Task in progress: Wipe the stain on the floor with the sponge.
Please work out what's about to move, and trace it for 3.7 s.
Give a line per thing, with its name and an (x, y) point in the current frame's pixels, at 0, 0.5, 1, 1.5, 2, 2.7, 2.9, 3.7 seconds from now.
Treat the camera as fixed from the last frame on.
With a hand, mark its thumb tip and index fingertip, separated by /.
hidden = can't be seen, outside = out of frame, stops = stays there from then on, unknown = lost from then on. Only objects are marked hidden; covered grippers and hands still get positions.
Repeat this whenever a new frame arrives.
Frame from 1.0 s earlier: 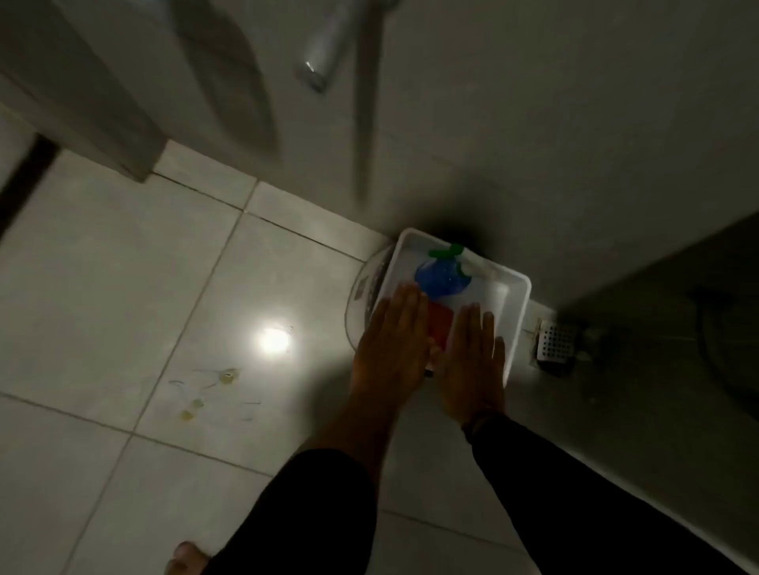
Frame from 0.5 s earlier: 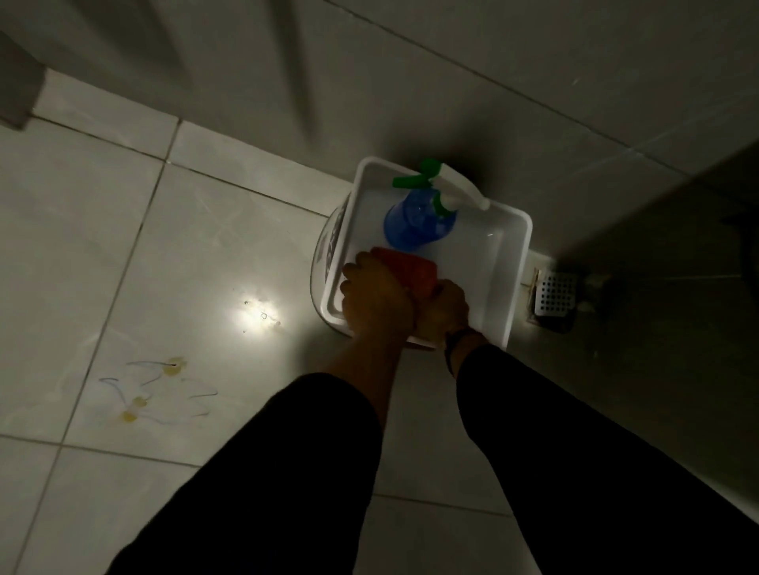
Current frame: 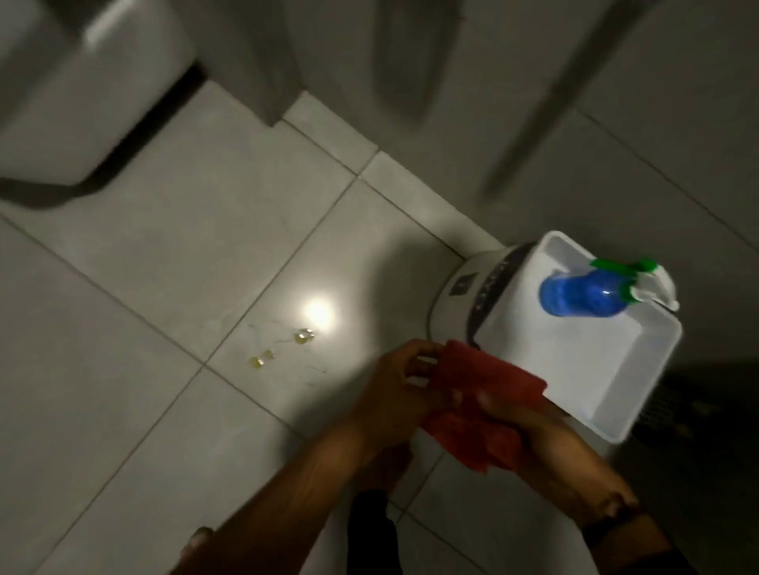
red sponge cloth: (482, 403) (293, 321) (273, 305) (260, 326) (240, 322) (301, 418) (254, 344) (288, 407)
left hand: (464, 401)/(450, 358) (212, 404)/(184, 388) (228, 403)/(200, 387) stops
right hand: (479, 393)/(458, 360) (295, 313)/(291, 304) (265, 315)/(279, 283) (248, 338)/(258, 305) (233, 331)/(238, 299) (297, 416)/(302, 385) (250, 361)/(249, 329) (292, 407)/(277, 381)

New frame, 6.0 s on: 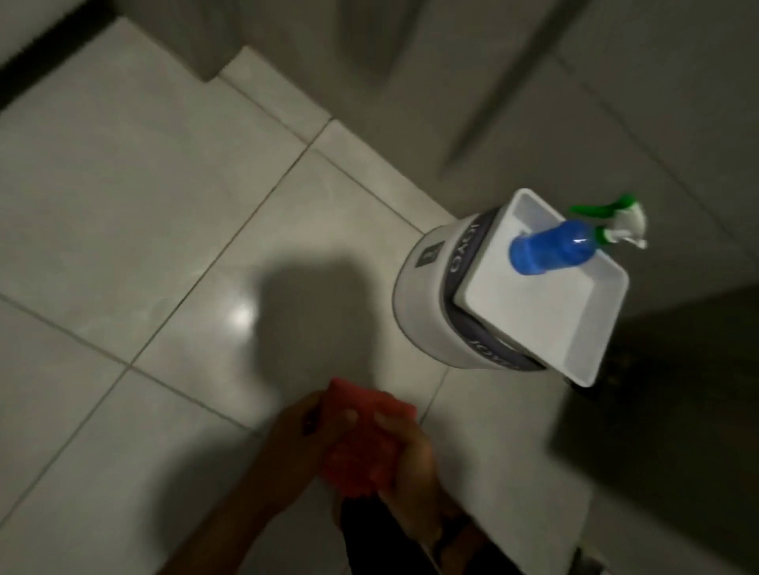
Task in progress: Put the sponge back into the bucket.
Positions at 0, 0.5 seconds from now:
red sponge cloth: (363, 436) (549, 302)
left hand: (355, 415)/(368, 406) (546, 277)/(525, 271)
right hand: (380, 411)/(361, 396) (558, 301)/(553, 296)

